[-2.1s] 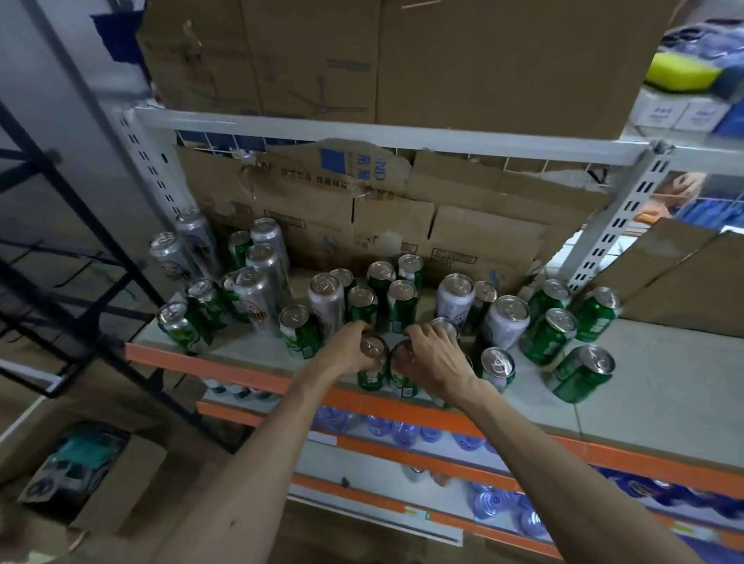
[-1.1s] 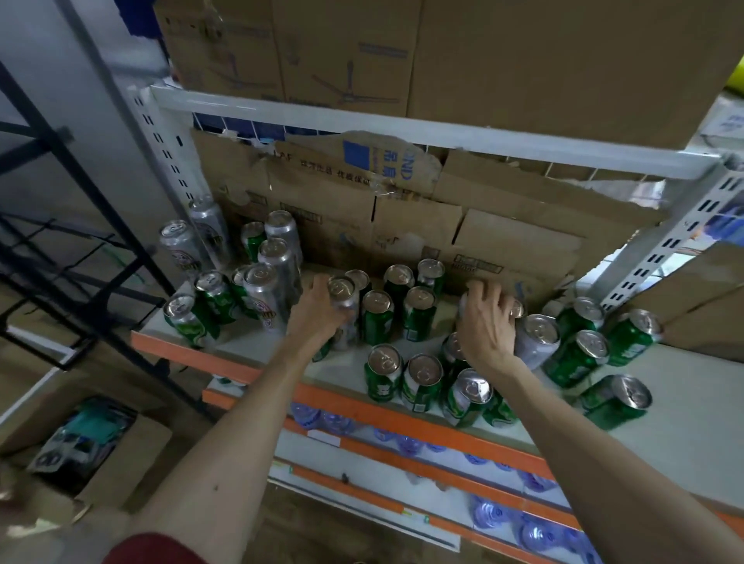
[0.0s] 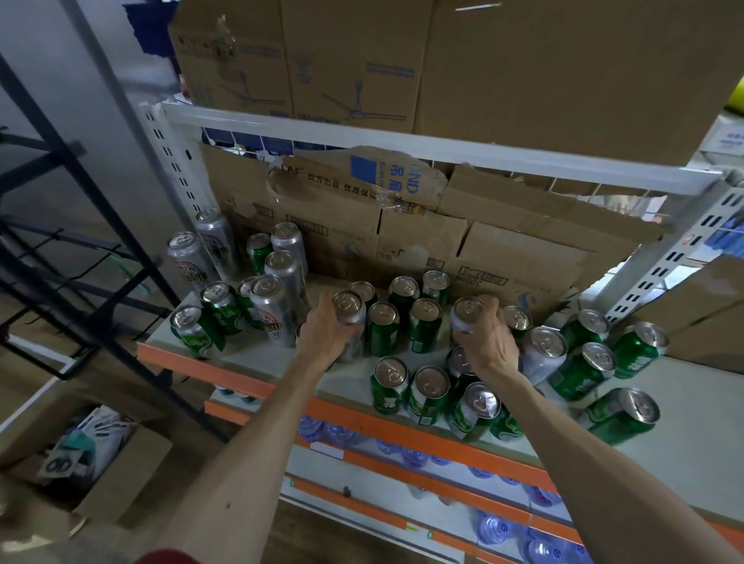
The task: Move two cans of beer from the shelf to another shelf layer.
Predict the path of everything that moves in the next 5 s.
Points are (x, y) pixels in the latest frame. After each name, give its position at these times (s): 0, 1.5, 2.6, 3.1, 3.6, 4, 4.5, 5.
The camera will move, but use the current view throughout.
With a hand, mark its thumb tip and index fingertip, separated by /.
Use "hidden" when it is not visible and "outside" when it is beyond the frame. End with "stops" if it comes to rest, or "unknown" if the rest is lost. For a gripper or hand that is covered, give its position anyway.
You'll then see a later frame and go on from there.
tall silver beer can: (350, 323) (391, 246) outside outside outside outside outside outside
tall silver beer can: (466, 321) (515, 271) outside outside outside outside outside outside
left hand: (364, 329)/(340, 303) (419, 234)/(394, 201) outside outside outside outside outside outside
right hand: (457, 335)/(480, 309) (503, 264)/(542, 239) outside outside outside outside outside outside

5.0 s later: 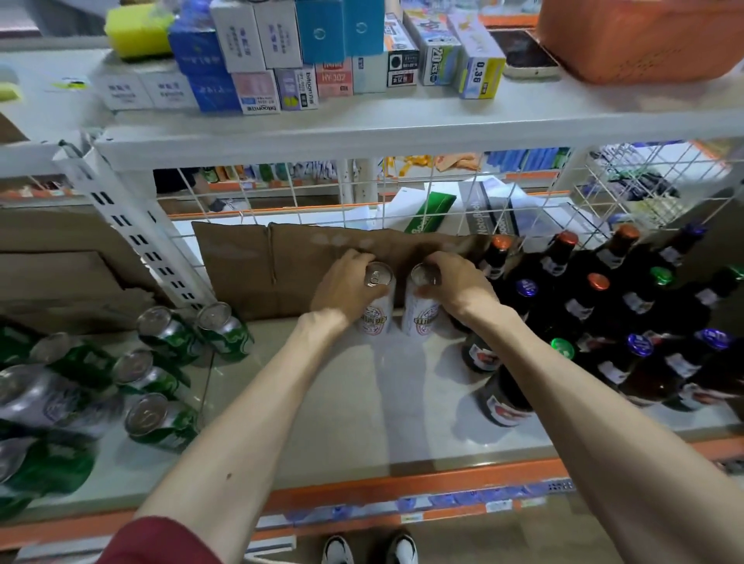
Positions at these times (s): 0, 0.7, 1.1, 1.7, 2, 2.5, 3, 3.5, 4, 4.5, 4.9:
left hand: (386, 288)/(375, 263) (383, 294)/(373, 269) (384, 296)/(372, 269) (390, 297)/(370, 274) (388, 295)/(369, 274) (386, 291)/(365, 277) (385, 293)/(369, 273) (387, 293)/(359, 262) (348, 290)/(320, 261) outside outside
right hand: (416, 292)/(424, 266) (429, 296)/(433, 265) (427, 299)/(433, 271) (428, 299)/(435, 264) (428, 297)/(435, 264) (430, 296)/(434, 265) (430, 296)/(434, 262) (433, 294)/(433, 261) (405, 276)/(421, 242) (32, 343)/(52, 317) outside

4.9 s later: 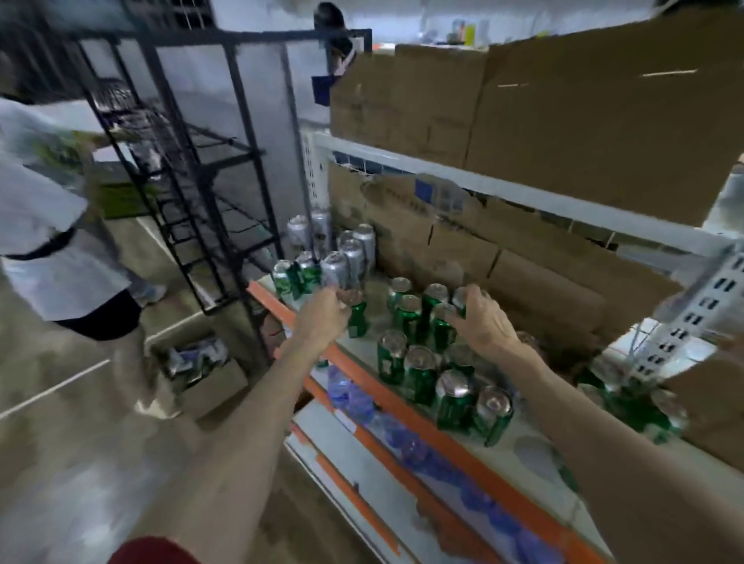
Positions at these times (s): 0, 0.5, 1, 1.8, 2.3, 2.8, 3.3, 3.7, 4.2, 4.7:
tall silver beer can: (335, 272) (335, 272) (334, 277) (344, 244) (600, 297) outside outside outside outside outside
tall silver beer can: (353, 261) (353, 261) (353, 261) (371, 239) (685, 346) hidden outside outside outside outside
left hand: (351, 308)/(344, 301) (328, 283)/(320, 275) (330, 266)/(323, 249) (349, 233)/(346, 227) (625, 293)/(634, 272) outside outside outside outside outside
right hand: (446, 310)/(461, 298) (398, 274)/(409, 260) (345, 253)/(353, 241) (375, 230)/(381, 214) (687, 338)/outside unknown

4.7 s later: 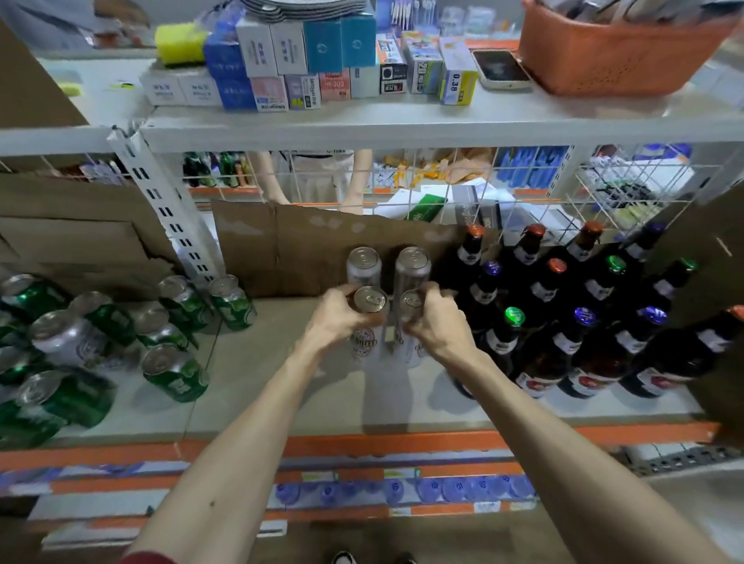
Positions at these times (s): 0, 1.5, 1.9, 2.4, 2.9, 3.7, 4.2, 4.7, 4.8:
tall silver beer can: (367, 324) (365, 327) (363, 327) (366, 326) (353, 316) stops
tall silver beer can: (408, 327) (416, 323) (415, 323) (416, 322) (416, 311) stops
left hand: (384, 322)/(375, 297) (369, 316)/(364, 294) (374, 322)/(361, 298) (368, 319)/(370, 291) (215, 321)/(202, 303) outside outside outside outside
right hand: (404, 325)/(423, 294) (414, 319)/(423, 294) (411, 320)/(427, 293) (410, 320)/(423, 285) (268, 299)/(278, 278) outside outside outside outside

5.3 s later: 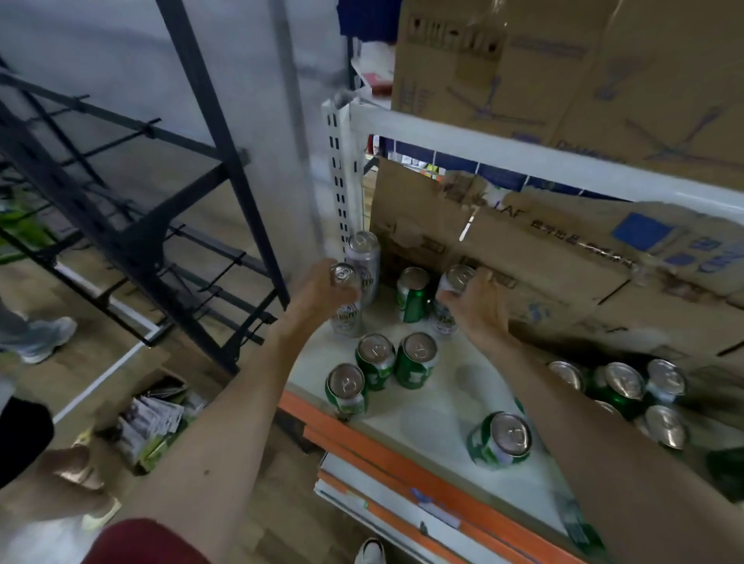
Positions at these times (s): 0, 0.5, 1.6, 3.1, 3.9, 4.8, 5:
tall silver beer can: (345, 299) (395, 268) hidden outside outside outside outside
tall silver beer can: (451, 298) (499, 296) hidden outside outside outside outside
left hand: (355, 297)/(347, 278) (431, 261)/(419, 246) unknown
right hand: (442, 290)/(474, 280) (498, 279)/(532, 269) unknown

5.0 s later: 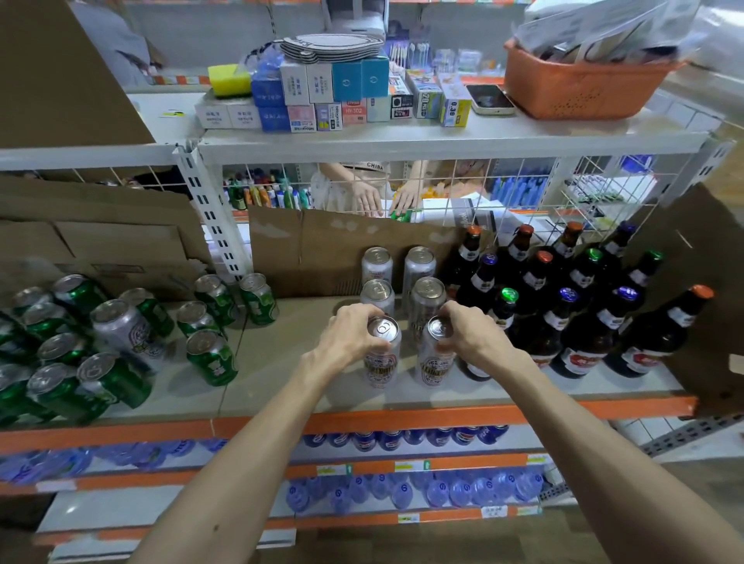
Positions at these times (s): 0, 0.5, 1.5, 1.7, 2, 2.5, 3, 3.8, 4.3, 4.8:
tall silver beer can: (128, 331) (128, 331) (128, 331) (128, 331) (128, 331) (128, 331) (128, 331) (128, 328) (128, 325) (82, 307)
left hand: (388, 346)/(385, 318) (390, 350)/(382, 319) (351, 334)/(336, 310) (233, 342)/(220, 329) outside outside outside outside (25, 305)/(42, 292) outside/(0, 277)
right hand: (437, 348)/(444, 322) (444, 345)/(448, 322) (398, 309)/(397, 274) (307, 316)/(311, 285) (90, 354)/(103, 336) outside outside (10, 307)/(33, 305) (83, 322)/(119, 312) (40, 290)/(64, 285)

